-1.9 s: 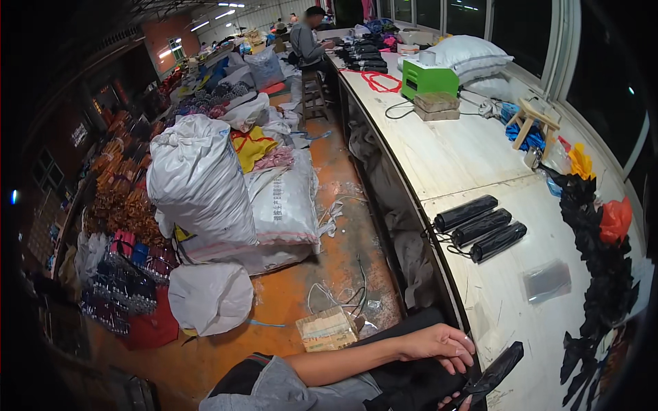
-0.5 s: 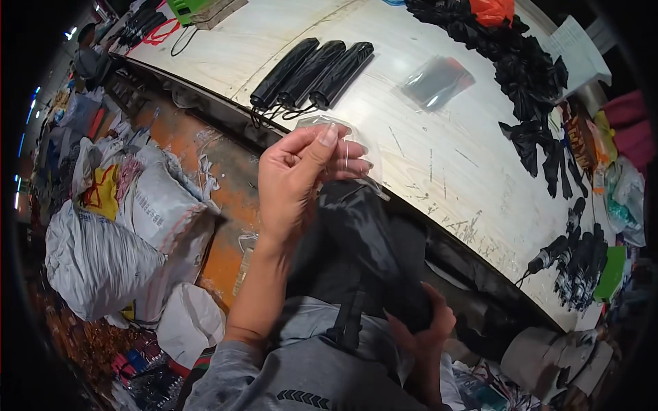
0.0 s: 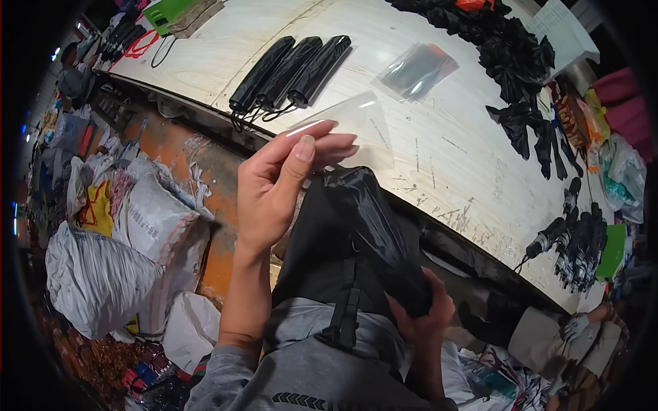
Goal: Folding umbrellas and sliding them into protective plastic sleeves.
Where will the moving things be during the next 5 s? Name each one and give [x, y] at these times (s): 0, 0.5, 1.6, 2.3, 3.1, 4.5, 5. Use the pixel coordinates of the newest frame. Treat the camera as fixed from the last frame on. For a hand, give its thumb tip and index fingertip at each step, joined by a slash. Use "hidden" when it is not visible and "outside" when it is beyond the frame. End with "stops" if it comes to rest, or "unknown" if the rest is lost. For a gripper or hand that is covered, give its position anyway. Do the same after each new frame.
black folded umbrella: [382, 238] [362, 245] [393, 241] [374, 218] [356, 158] [270, 64] [257, 64]
clear plastic sleeve: [347, 128] [317, 132] [360, 144] [346, 142] [355, 149] [272, 62] [257, 63]
left hand: [317, 147]/[332, 125] [291, 131]/[302, 119] [364, 179]/[364, 147] [362, 197]/[380, 166] [373, 201]/[359, 173] [262, 87]/[258, 68] [285, 134]/[292, 122]
right hand: [392, 300]/[421, 271] [375, 299]/[407, 267] [397, 299]/[422, 272] [380, 282]/[399, 258] [362, 267]/[370, 240] [493, 134]/[487, 133] [500, 114]/[495, 122]

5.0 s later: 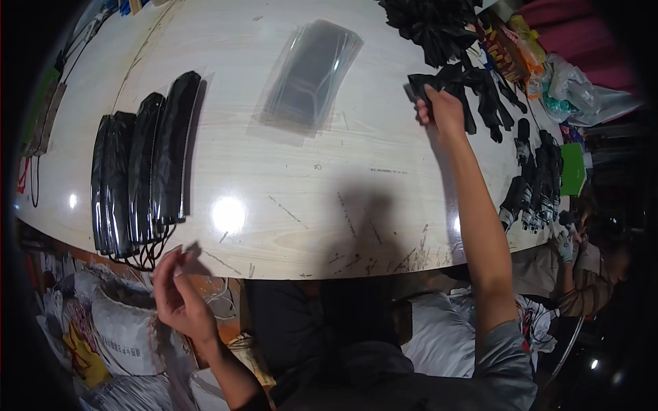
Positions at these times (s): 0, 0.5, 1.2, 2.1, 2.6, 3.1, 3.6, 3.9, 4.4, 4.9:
black fabric umbrella cover: [424, 86] [391, 238] [416, 302] [396, 309] [302, 328] [336, 352] [334, 368] [328, 350] [335, 310] [386, 259]
black folded umbrella with silver trim: [511, 202] [511, 202] [511, 202] [451, 226] [355, 336] [370, 349] [323, 347] [316, 333] [321, 301] [369, 255]
left hand: [179, 271]/[175, 252] [355, 278]/[359, 267] [383, 310]/[383, 301] [356, 322]/[353, 298] [265, 326]/[257, 295] [328, 344]/[310, 321] [351, 378]/[361, 322] [321, 338]/[321, 291] [338, 308]/[344, 286] [348, 276]/[353, 263]
right hand: [425, 87]/[421, 99] [391, 262]/[393, 267] [405, 302]/[410, 312] [435, 270]/[446, 260] [394, 363]/[404, 334] [387, 370]/[382, 343] [371, 375]/[358, 373] [358, 367]/[352, 354] [368, 312]/[355, 311] [386, 295]/[375, 282]

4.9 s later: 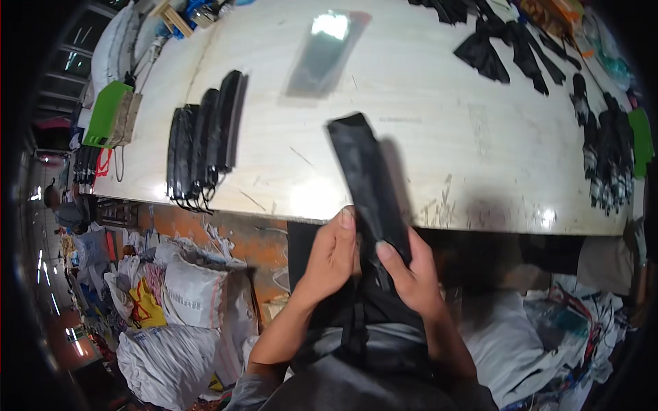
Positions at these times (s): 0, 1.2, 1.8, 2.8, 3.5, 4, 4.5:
black fabric umbrella cover: [368, 190] [416, 210] [400, 228] [385, 261] [324, 243] [202, 122] [205, 131]
black folded umbrella with silver trim: [370, 195] [417, 214] [405, 239] [380, 270] [321, 251] [201, 127] [205, 134]
clear plastic sleeve: hidden [296, 51] [324, 163] [316, 164] [306, 221] [201, 117] [205, 129]
left hand: [350, 216]/[365, 209] [276, 85]/[271, 95] [280, 194]/[293, 174] [280, 242]/[272, 206] [337, 284]/[340, 241] [215, 171]/[192, 160] [336, 211]/[358, 165]
right hand: [392, 245]/[384, 231] [409, 270]/[414, 255] [389, 307]/[406, 272] [394, 325]/[415, 293] [374, 338]/[377, 287] [369, 296]/[366, 270] [316, 268]/[318, 229]

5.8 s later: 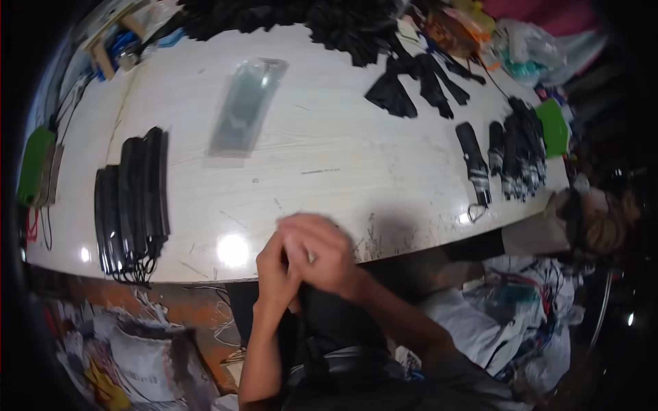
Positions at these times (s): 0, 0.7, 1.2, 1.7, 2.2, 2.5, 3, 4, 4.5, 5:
black fabric umbrella cover: [434, 90] [410, 100] [349, 222] [293, 280] [214, 364] [158, 349] outside outside [208, 396] outside
black folded umbrella with silver trim: [473, 161] [473, 161] [473, 161] [477, 160] [438, 203] [342, 289] [267, 377] [214, 369] [230, 348] [180, 371]
left hand: [296, 253]/[298, 240] [303, 248]/[306, 233] [352, 234]/[361, 244] [289, 283]/[293, 277] [226, 308]/[228, 292] [169, 300]/[176, 284] [194, 348]/[181, 320] [260, 380]/[262, 328] [227, 337]/[236, 301] [191, 374]/[190, 355]
right hand: [298, 241]/[285, 230] [413, 110]/[417, 107] [378, 242]/[373, 235] [472, 181]/[490, 171] [445, 230]/[441, 233] [375, 338]/[375, 308] [341, 364]/[336, 335] [296, 368]/[283, 374] [298, 359]/[289, 337] [258, 361]/[254, 358]

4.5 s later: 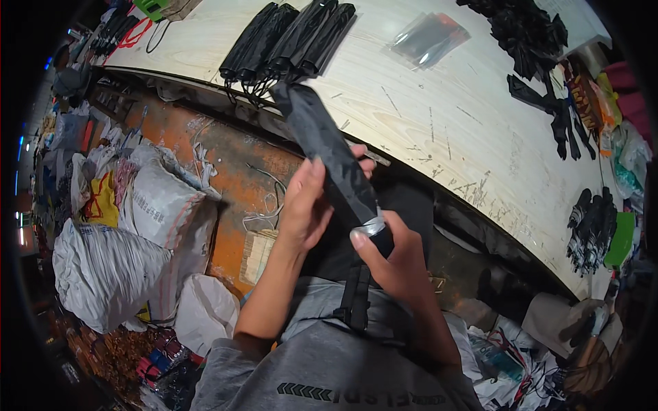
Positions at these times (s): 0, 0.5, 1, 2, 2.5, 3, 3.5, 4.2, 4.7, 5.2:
black fabric umbrella cover: [327, 154] [229, 172] [188, 217] [181, 273] [193, 296] [190, 260] [211, 197] [407, 141] [446, 158] [439, 154]
black folded umbrella with silver trim: [335, 170] [239, 176] [193, 216] [184, 271] [198, 295] [197, 258] [218, 199] [407, 144] [446, 160] [439, 156]
clear plastic sleeve: hidden hidden hidden hidden hidden hidden hidden hidden [422, 43] [398, 25]
left hand: [332, 166]/[353, 150] [245, 189]/[253, 176] [200, 218]/[202, 213] [183, 261]/[194, 253] [190, 284]/[202, 277] [202, 254]/[212, 250] [231, 195]/[242, 206] [345, 79]/[356, 85] [390, 45]/[376, 46] [385, 35]/[384, 41]
right hand: [360, 247]/[367, 220] [315, 229]/[311, 226] [215, 215]/[228, 209] [192, 241]/[210, 236] [202, 275]/[224, 266] [209, 200]/[226, 217] [248, 206]/[260, 214] [388, 218]/[399, 194] [425, 218]/[429, 202] [420, 214]/[425, 198]

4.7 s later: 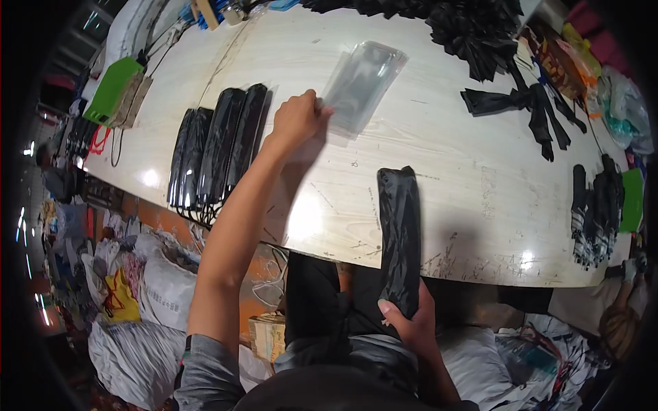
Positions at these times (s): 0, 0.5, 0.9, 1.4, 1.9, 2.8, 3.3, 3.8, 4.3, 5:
black fabric umbrella cover: [400, 238] [389, 237] [409, 246] [367, 298] [385, 280] [297, 264] [189, 144] [197, 162] stops
black folded umbrella with silver trim: [400, 241] [389, 240] [410, 249] [369, 300] [386, 281] [299, 267] [189, 147] [197, 163] stops
clear plastic sleeve: [355, 90] [313, 90] [326, 187] [287, 221] [284, 234] [287, 255] [188, 140] [197, 162] stops
left hand: [321, 107]/[308, 114] [303, 110]/[306, 116] [281, 193]/[299, 178] [249, 233]/[276, 209] [288, 285]/[283, 240] [315, 297]/[295, 261] [199, 178]/[178, 159] [314, 410]/outside outside [368, 369]/[382, 371]
right hand: [386, 306]/[391, 286] [380, 304]/[385, 285] [392, 321]/[408, 297] [389, 351]/[403, 323] [394, 339]/[410, 314] [348, 332]/[353, 300] [343, 316]/[340, 299] [337, 315]/[339, 296] [361, 317]/[362, 300] [454, 268]/[456, 246]

